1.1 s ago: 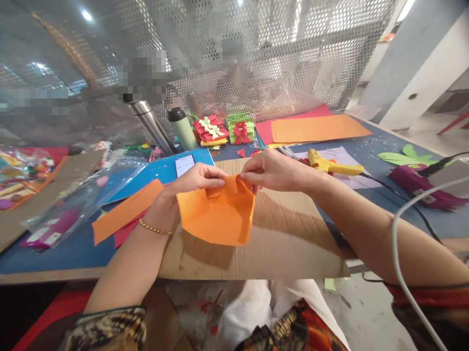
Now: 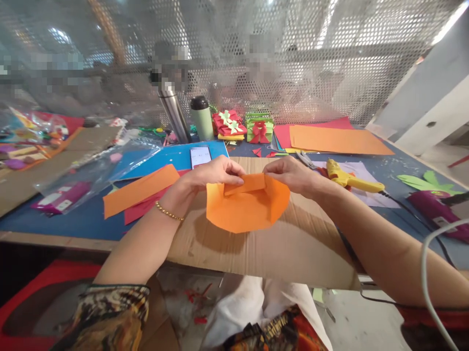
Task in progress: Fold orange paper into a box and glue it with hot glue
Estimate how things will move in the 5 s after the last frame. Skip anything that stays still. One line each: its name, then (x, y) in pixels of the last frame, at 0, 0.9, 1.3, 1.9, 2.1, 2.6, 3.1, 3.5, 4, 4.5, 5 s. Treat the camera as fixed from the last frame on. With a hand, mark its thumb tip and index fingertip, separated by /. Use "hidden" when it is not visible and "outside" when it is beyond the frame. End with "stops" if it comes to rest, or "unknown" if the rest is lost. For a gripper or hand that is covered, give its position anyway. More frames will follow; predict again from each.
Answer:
folded orange paper: (246, 204) (255, 206) (256, 208) (259, 213) (258, 217) (255, 216) (240, 213) (232, 212) (239, 219) (237, 216) (244, 222)
left hand: (246, 186)/(248, 186) (243, 190)/(246, 191) (239, 187)/(246, 188) (241, 193)/(247, 195) (241, 194)/(249, 195) (245, 193)/(248, 191) (249, 195)/(248, 193) (250, 197)/(246, 195) (250, 201)/(248, 201) (254, 196)/(246, 200) (251, 197)/(243, 201)
right hand: (264, 182)/(272, 187) (259, 185)/(266, 191) (260, 184)/(250, 185) (265, 195)/(251, 193) (262, 198)/(251, 196) (263, 197)/(256, 196) (263, 194)/(263, 200) (261, 197)/(267, 203) (265, 203)/(267, 206) (265, 200)/(272, 204) (259, 205)/(269, 204)

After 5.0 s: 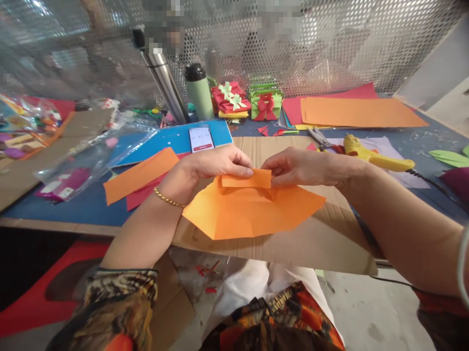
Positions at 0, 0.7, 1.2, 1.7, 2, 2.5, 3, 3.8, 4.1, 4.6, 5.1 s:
folded orange paper: (249, 207) (250, 195) (248, 189) (248, 187) (249, 187) (261, 191) (260, 190) stops
left hand: (257, 180)/(248, 184) (253, 164)/(247, 173) (242, 159)/(243, 167) (244, 159)/(244, 165) (242, 159)/(243, 167) (236, 163)/(237, 170) (235, 166)/(231, 165) (234, 167)/(233, 170) stops
right hand: (266, 188)/(277, 187) (265, 164)/(276, 173) (260, 142)/(268, 160) (264, 130)/(269, 160) (259, 140)/(270, 163) (266, 174)/(272, 172) (267, 174)/(274, 170) (269, 174)/(276, 172) (266, 174)/(272, 174) (264, 174)/(268, 175) (269, 170)/(272, 176)

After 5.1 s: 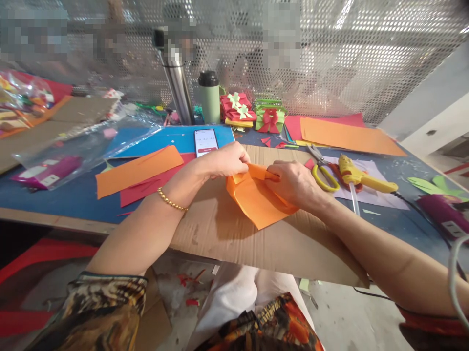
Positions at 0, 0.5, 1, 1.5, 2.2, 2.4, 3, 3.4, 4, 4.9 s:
folded orange paper: (260, 195) (260, 196) (261, 198) (260, 197) (263, 196) (260, 196) (256, 196) (258, 199) (248, 211) (262, 207)
left hand: (239, 174)/(241, 177) (239, 172)/(242, 177) (242, 173)/(245, 180) (241, 173)/(244, 178) (240, 175)/(244, 178) (241, 174)/(245, 178) (240, 176)/(243, 180) (239, 182)/(244, 188) stops
right hand: (271, 179)/(273, 185) (266, 180)/(272, 183) (273, 179)/(272, 182) (272, 179)/(272, 183) (270, 178)/(273, 183) (268, 177)/(283, 182) (267, 177)/(271, 185) (270, 172)/(272, 186) (272, 190)/(268, 197) (263, 177)/(262, 181)

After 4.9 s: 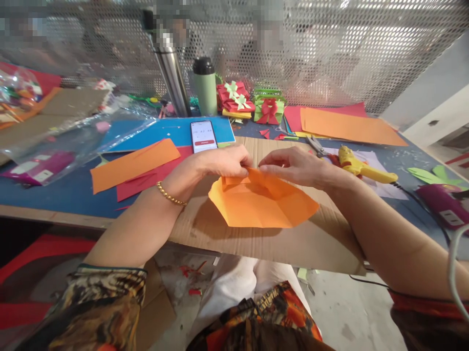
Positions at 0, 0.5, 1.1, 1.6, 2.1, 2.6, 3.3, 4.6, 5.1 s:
folded orange paper: (260, 200) (262, 206) (265, 208) (263, 209) (264, 209) (268, 215) (268, 216) (271, 218) (268, 215)
left hand: (239, 177)/(242, 182) (240, 180)/(245, 183) (242, 182)/(244, 184) (252, 183)/(250, 189) (251, 184)/(251, 190) (253, 184)/(247, 186) (247, 190)/(243, 189) (248, 186)/(241, 184) (247, 185)/(242, 183)
right hand: (261, 169)/(260, 173) (264, 184)/(266, 184) (276, 188)/(273, 189) (275, 187)/(281, 189) (277, 184)/(277, 191) (264, 179)/(266, 185) (275, 180)/(273, 189) (276, 184)/(272, 193) (267, 179)/(268, 190)

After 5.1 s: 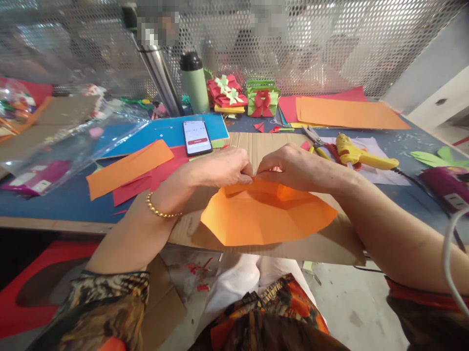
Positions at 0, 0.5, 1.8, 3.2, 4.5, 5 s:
folded orange paper: (264, 212) (265, 214) (253, 191) (254, 191) (262, 198) (265, 198)
right hand: (262, 175)/(263, 186) (269, 182)/(272, 192) (278, 169)/(283, 177) (275, 168)/(277, 176) (281, 173)/(282, 178) (284, 173)/(279, 180)

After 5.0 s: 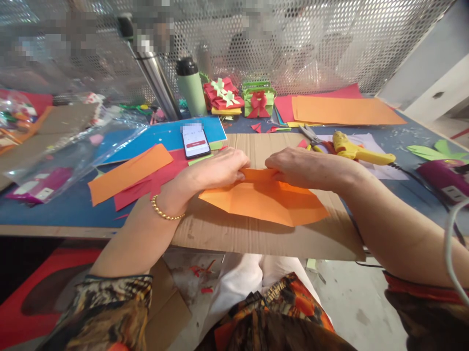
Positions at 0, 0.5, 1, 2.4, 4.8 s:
left hand: (237, 177)/(236, 181) (238, 178)/(235, 180) (238, 179)/(233, 180) (250, 174)/(240, 185) (241, 177)/(234, 184)
right hand: (282, 172)/(277, 179) (260, 168)/(266, 177) (271, 167)/(272, 177) (258, 173)/(271, 183) (273, 173)/(282, 184)

